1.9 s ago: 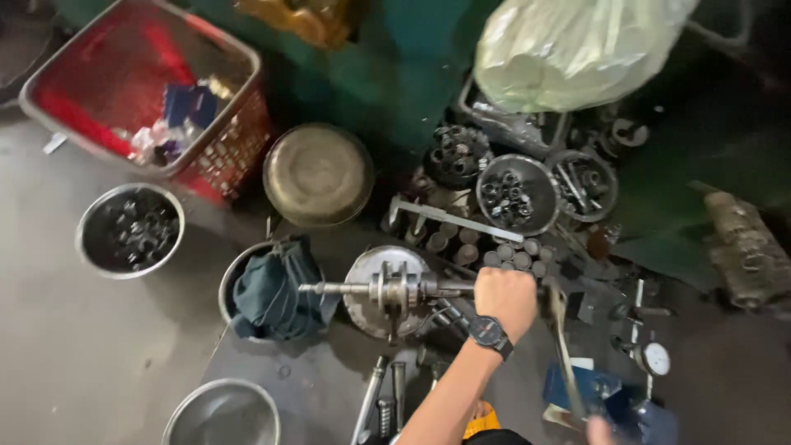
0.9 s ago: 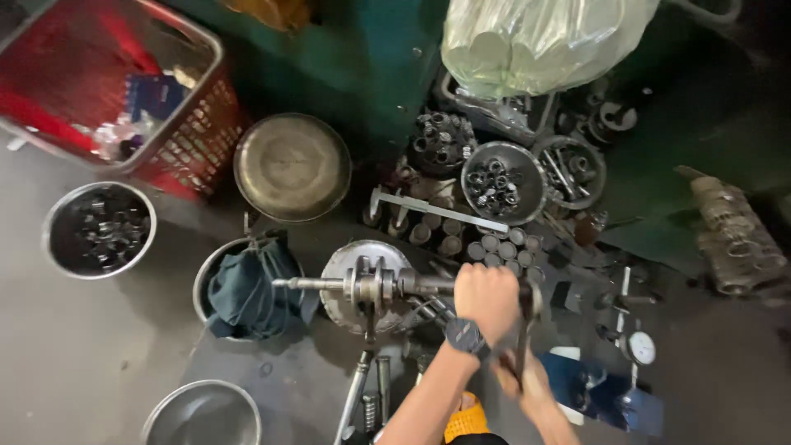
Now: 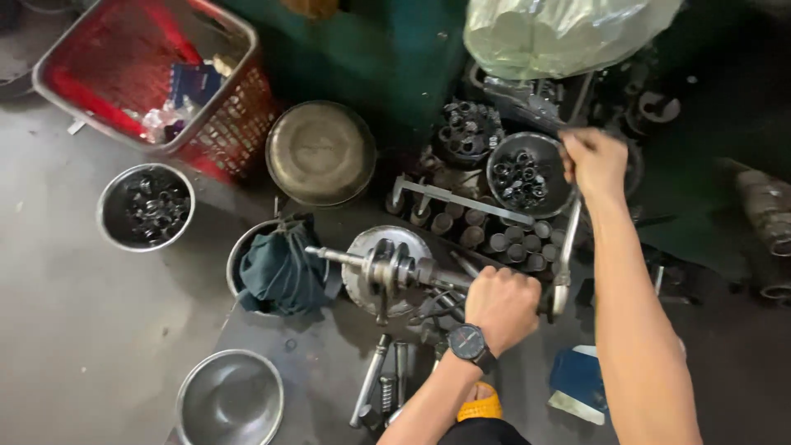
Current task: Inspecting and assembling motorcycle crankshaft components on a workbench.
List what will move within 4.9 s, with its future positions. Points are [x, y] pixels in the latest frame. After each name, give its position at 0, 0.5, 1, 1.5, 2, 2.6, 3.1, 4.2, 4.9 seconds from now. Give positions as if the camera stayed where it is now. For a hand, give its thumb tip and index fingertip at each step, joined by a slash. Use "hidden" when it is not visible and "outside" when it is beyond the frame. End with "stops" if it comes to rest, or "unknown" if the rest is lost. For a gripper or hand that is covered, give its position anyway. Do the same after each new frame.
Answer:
adjustable wrench: [570, 241] [555, 335] [517, 359] [515, 359] [515, 359] [515, 359] [515, 359] hidden hidden
steel puller tool with side handle: [488, 287] [488, 275] [486, 270] [486, 267] [493, 268] [488, 265] [489, 266] [495, 332] [495, 332]
left hand: [525, 306]/[520, 299] [528, 282]/[524, 281] [518, 274]/[518, 268] [511, 271]/[515, 264] [524, 271]/[520, 265] [519, 267]/[514, 266] [519, 267]/[515, 267] [367, 254]/[351, 226] [400, 291]/[369, 241]
right hand: [568, 139]/[562, 138] [551, 393]/[525, 373] [516, 379]/[531, 382] [643, 295]/[577, 263] [549, 273]/[541, 272] [564, 275]/[552, 258] [568, 272]/[562, 254] unknown

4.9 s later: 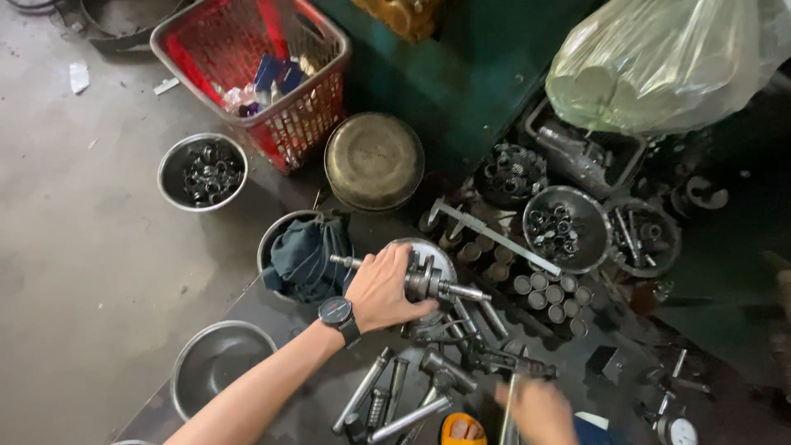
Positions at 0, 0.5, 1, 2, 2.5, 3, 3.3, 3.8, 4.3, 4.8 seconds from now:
steel crankshaft with connecting rod: [418, 279] [421, 274] [409, 278] [377, 311] [182, 360] [204, 349] [227, 341] stops
steel crankshaft with connecting rod: outside outside outside outside outside outside outside outside [367, 289] [416, 274]
steel puller tool with side handle: [513, 363] [513, 363] [513, 363] hidden hidden hidden hidden hidden [510, 350] [560, 284]
left hand: [432, 303]/[412, 249] [431, 298]/[411, 247] [455, 337]/[468, 293] [187, 392]/[171, 371] [195, 369]/[189, 376] outside outside outside [346, 297]/[325, 304] [399, 257]/[381, 267]
right hand: [502, 389]/[520, 385] [451, 297]/[462, 279] [485, 328]/[480, 324] [375, 305]/[380, 290] [172, 365]/[186, 353] [182, 369]/[185, 361] [193, 392]/[190, 388] [347, 382]/[344, 370] [500, 390]/[519, 389] [540, 320]/[549, 325]

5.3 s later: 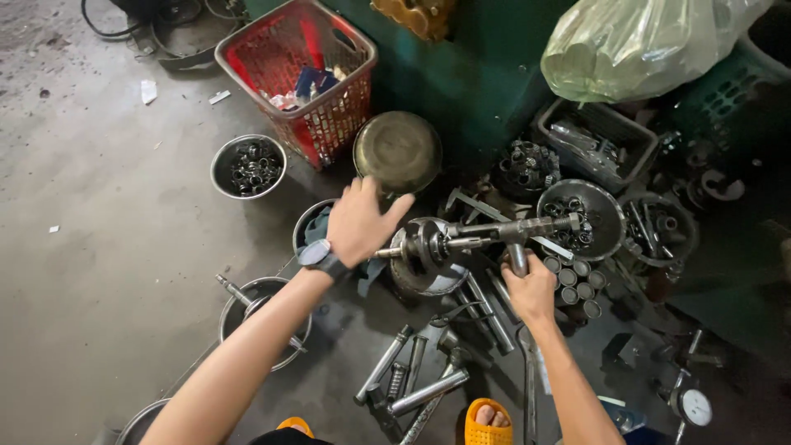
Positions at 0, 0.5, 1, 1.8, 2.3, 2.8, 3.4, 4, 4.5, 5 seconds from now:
steel crankshaft with connecting rod: [426, 246] [427, 244] [425, 250] [426, 251] [428, 253] [427, 252] [427, 252] [428, 253] [427, 257] [441, 257]
steel puller tool with side handle: [514, 230] [518, 264] [515, 270] [515, 270] [516, 271] [516, 269] [517, 270] [517, 272] [512, 276] [525, 277]
left hand: [407, 202]/[380, 195] [486, 271]/[490, 256] [479, 274]/[487, 260] [481, 274]/[489, 261] [480, 274]/[489, 261] [481, 270]/[488, 262] [481, 270]/[487, 262] [485, 271]/[491, 263] [541, 298]/[532, 281] [542, 282]/[544, 283]
right hand: [505, 263]/[513, 259] [495, 291]/[502, 295] [597, 274]/[570, 275] [580, 285]/[582, 263] [581, 288]/[582, 264] [575, 296]/[577, 272] [586, 288]/[577, 292] [582, 287]/[582, 280] [568, 294]/[572, 276] [579, 302]/[582, 280]

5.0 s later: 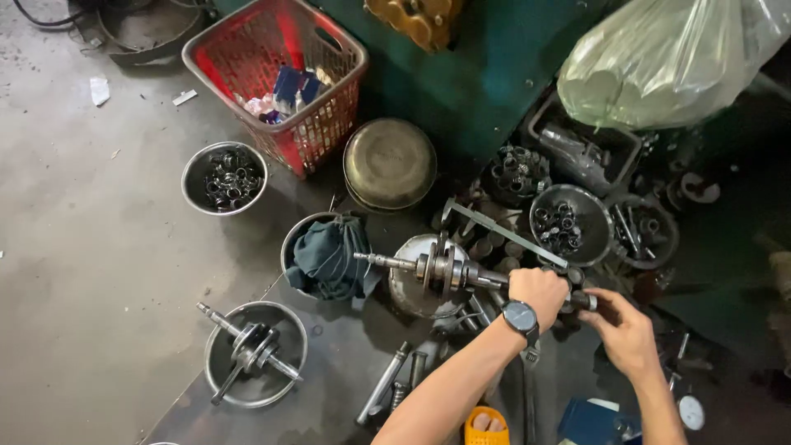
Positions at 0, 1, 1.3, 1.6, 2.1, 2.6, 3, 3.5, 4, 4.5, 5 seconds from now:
steel crankshaft with connecting rod: [441, 268] [438, 266] [430, 265] [430, 268] [431, 270] [430, 272] [430, 275] [429, 280] [430, 273] stops
adjustable wrench: [529, 393] [535, 370] [550, 370] [571, 352] [569, 337] [568, 324] [578, 337] [611, 357] [579, 349] [574, 333] [576, 327]
right hand: [587, 313]/[588, 290] [520, 402]/[547, 387] [535, 389]/[541, 403] [545, 360]/[539, 380] [547, 334]/[545, 352] [550, 320]/[547, 328] [554, 353]/[555, 368] [602, 405]/[600, 403] [555, 354]/[553, 374] [552, 331]/[552, 354] [556, 326]/[557, 345]

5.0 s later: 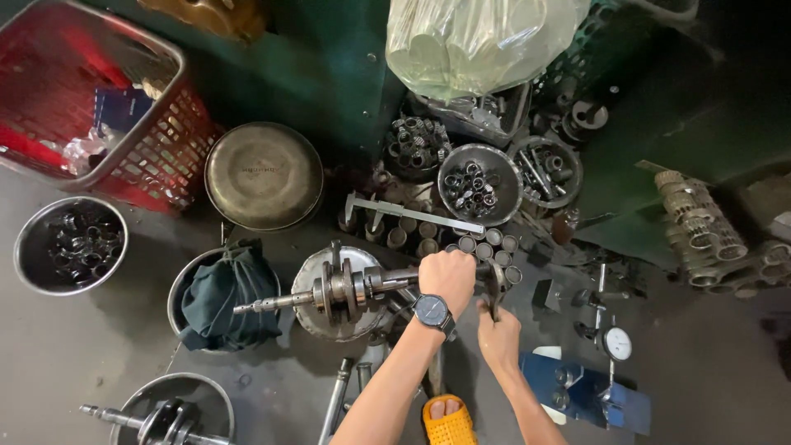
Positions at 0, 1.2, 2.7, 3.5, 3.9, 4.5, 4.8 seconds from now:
adjustable wrench: [493, 307] [495, 314] [535, 301] [536, 351] [520, 305] [506, 344] [525, 366]
steel puller tool with side handle: [434, 276] [434, 274] [437, 292] [438, 282] [431, 302] [441, 292] [438, 293]
left hand: [462, 276]/[461, 275] [462, 272]/[461, 276] [472, 297]/[468, 296] [468, 288]/[467, 291] [471, 320]/[462, 313] [474, 303]/[473, 303] [470, 296]/[468, 295]
right hand: [481, 303]/[487, 320] [497, 332]/[488, 350] [572, 303]/[559, 276] [571, 419]/[550, 408] [583, 216]/[583, 184] [511, 354]/[495, 365] outside/[554, 408]

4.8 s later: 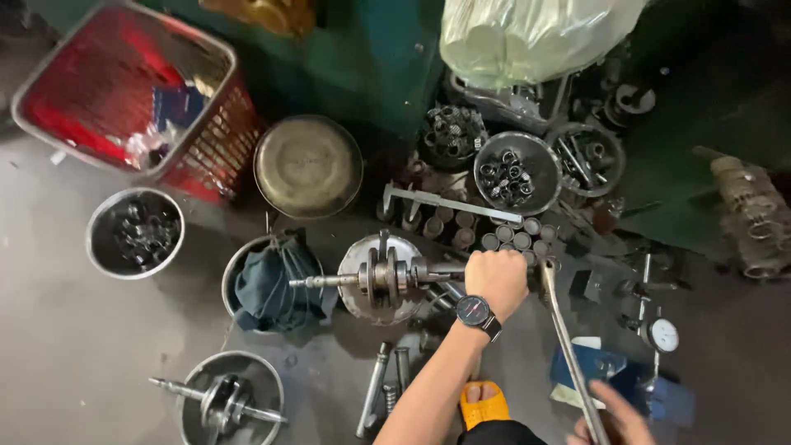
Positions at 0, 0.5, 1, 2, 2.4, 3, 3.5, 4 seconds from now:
adjustable wrench: [567, 346] [579, 230] [525, 320] [506, 356] stops
left hand: [514, 275]/[512, 275] [517, 302]/[509, 291] [505, 276]/[509, 255] [508, 260]/[503, 256] stops
right hand: [590, 431]/[596, 389] [588, 112]/[578, 106] [528, 333]/[501, 342] [536, 281]/[538, 251] [540, 275]/[539, 246] [549, 277]/[546, 248] [555, 271]/[548, 255] [553, 271]/[548, 248]

